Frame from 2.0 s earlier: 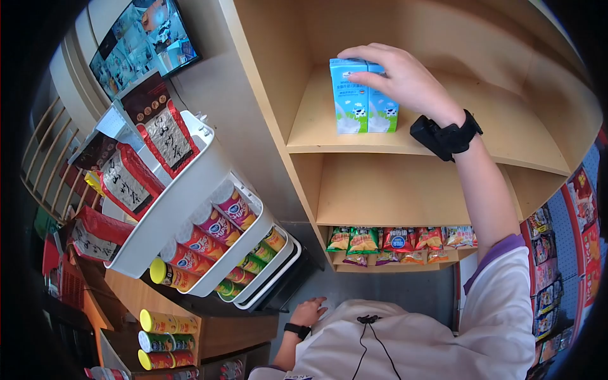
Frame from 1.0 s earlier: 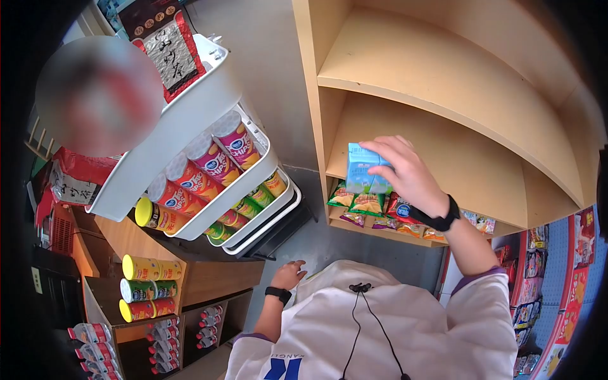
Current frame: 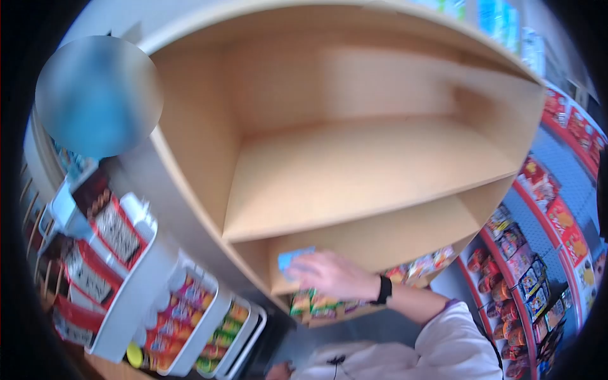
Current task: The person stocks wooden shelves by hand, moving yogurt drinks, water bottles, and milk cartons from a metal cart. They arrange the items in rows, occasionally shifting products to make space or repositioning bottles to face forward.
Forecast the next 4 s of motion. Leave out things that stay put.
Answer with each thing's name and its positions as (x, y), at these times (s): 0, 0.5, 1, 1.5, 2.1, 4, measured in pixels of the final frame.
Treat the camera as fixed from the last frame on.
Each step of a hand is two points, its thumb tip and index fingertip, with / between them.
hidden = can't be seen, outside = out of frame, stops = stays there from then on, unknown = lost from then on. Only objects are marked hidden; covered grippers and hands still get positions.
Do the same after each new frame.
pair of blue milk cartons: (445, 8) (441, 4) (439, 2) (412, 119) (353, 256) (332, 256)

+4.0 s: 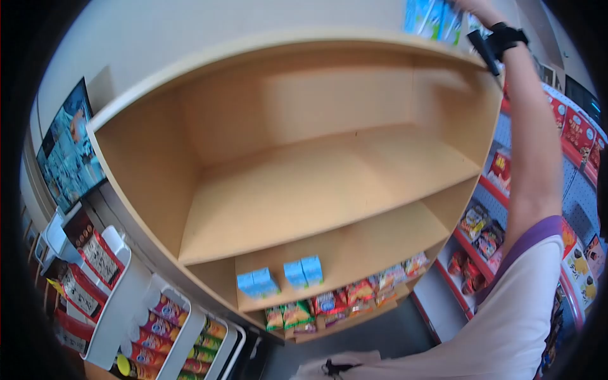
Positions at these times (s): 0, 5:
pair of blue milk cartons: (427, 18) (354, 255)
pair of white and green milk cartons: (465, 32) (504, 164)
left hand: outside/(282, 377) (295, 366)/(295, 367)
right hand: outside (519, 139)/(515, 115)

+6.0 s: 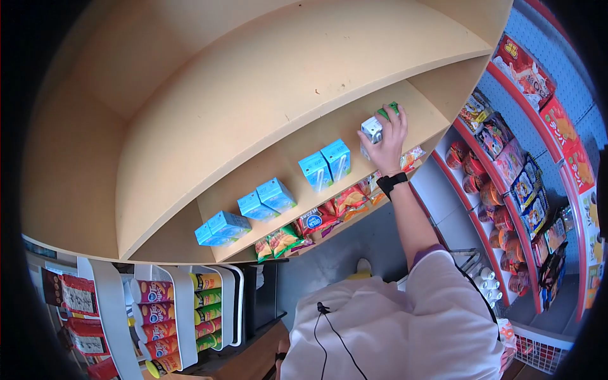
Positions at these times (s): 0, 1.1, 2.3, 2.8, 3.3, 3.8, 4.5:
pair of blue milk cartons: (325, 166) (325, 166) (348, 148) (367, 139) (371, 138) stops
pair of white and green milk cartons: (378, 129) (417, 107) (422, 111) stops
left hand: (294, 332)/(294, 329) (289, 320)/(290, 319) (291, 319)/(291, 319) (291, 319)/(290, 316) (294, 316)/(294, 315) stops
right hand: (361, 133)/(376, 115) (401, 108)/(416, 93) (332, 160)/(337, 138) (369, 133)/(378, 109) (419, 108)/(402, 106) (398, 126)/(374, 107) (383, 147)/(366, 129)

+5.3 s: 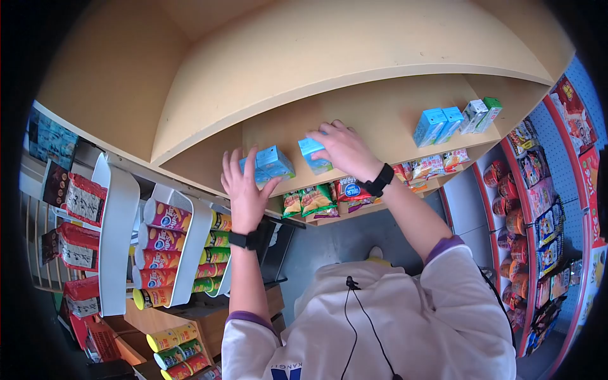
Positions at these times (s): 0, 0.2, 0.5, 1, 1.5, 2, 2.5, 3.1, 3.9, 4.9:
pair of blue milk cartons: (268, 165) (272, 165) (294, 159) (300, 157) (309, 155) (308, 154) (300, 155) stops
pair of blue milk cartons: (322, 153) (344, 148) (353, 143) (352, 143) (346, 145) (362, 138) (362, 140) (364, 135) stops
left hand: (265, 174)/(252, 149) (277, 169)/(268, 145) (300, 159)/(293, 139) (303, 156)/(297, 137) (299, 162)/(301, 130) (298, 162)/(302, 134) (300, 157)/(295, 137) (305, 156)/(296, 129) (361, 197)/(369, 185) (441, 130)/(449, 105)
right hand: (316, 156)/(314, 134) (338, 149)/(334, 129) (350, 145)/(349, 125) (348, 144)/(347, 124) (342, 148)/(340, 126) (358, 140)/(358, 119) (360, 141)/(359, 119) (465, 119)/(477, 101) (438, 144)/(457, 125) (441, 145)/(456, 129)

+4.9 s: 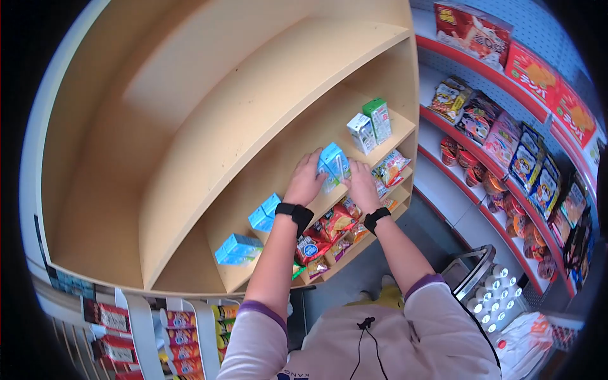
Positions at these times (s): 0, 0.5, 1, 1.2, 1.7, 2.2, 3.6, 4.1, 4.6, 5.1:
pair of blue milk cartons: (331, 167) (329, 168) (329, 168) (329, 168) (329, 168) (329, 168) (329, 172) (336, 156) (342, 152) (341, 153)
left hand: (325, 175)/(320, 148) (362, 287)/(372, 273) (361, 320)/(371, 311) (371, 331)/(384, 319) (426, 344)/(440, 326) (425, 345)/(432, 334) (319, 185)/(303, 155) (337, 161)/(327, 144) (344, 154)/(329, 131) (278, 219)/(267, 192)
right hand: (344, 182)/(350, 158) (381, 268)/(383, 259) (426, 340)/(429, 336) (414, 337)/(417, 331) (494, 351)/(504, 343) (485, 350)/(497, 343) (486, 354)/(501, 345) (471, 378)/(484, 373) (467, 379)/(481, 374) (483, 371)/(494, 366)

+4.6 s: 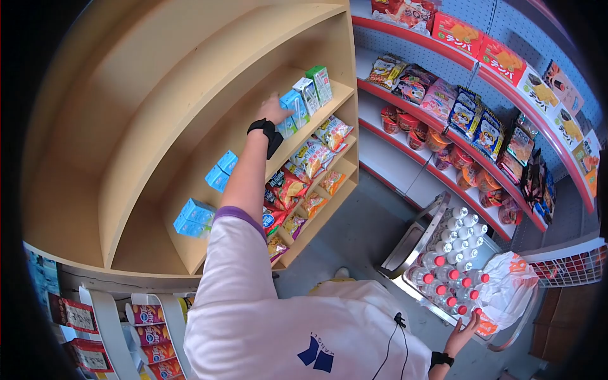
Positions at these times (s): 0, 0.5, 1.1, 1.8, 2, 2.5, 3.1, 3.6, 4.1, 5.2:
pair of blue milk cartons: (195, 218) (195, 218) (195, 218) (195, 218) (195, 218) (200, 216) (238, 167) (235, 167) (242, 158) (235, 171)
pair of blue milk cartons: (223, 171) (232, 174) (264, 139) stops
white-capped drink bottle: hidden hidden hidden hidden hidden hidden hidden hidden (470, 269) (480, 246)
left hand: (291, 112)/(276, 95) (233, 175)/(222, 153) (264, 136)/(253, 125) (268, 136)/(252, 122) (246, 158)/(225, 134) (200, 216)/(191, 197) (240, 166)/(230, 146) (237, 168)/(230, 151) (233, 167)/(223, 146) (336, 294)/(337, 285)
right hand: (463, 321)/(476, 311) (476, 309)/(485, 302) (480, 314)/(489, 307) (479, 310)/(488, 302) (484, 307)/(494, 299) (489, 279)/(497, 270) (486, 301)/(495, 291) (481, 298)/(490, 288) (484, 296)/(493, 287) (486, 244)/(485, 243)

